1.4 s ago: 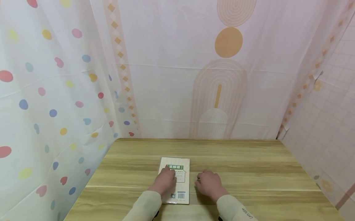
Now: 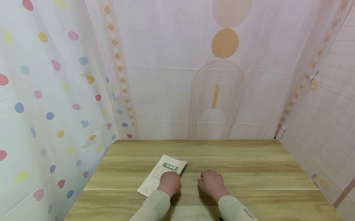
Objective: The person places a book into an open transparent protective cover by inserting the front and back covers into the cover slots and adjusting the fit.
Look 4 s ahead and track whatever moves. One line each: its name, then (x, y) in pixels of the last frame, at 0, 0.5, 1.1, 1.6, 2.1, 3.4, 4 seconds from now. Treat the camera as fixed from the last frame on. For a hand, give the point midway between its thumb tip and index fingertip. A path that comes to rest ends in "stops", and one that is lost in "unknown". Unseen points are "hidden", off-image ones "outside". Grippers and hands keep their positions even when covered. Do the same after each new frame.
paperback book with green and cream cover: (163, 176) (162, 174) (176, 175) (180, 178) (184, 173) (191, 173) (193, 177)
left hand: (168, 182) (167, 176) (172, 172) (176, 169) (176, 162) (171, 167) (168, 172)
right hand: (192, 177) (192, 178) (191, 178) (189, 176) (186, 170) (202, 164) (202, 166)

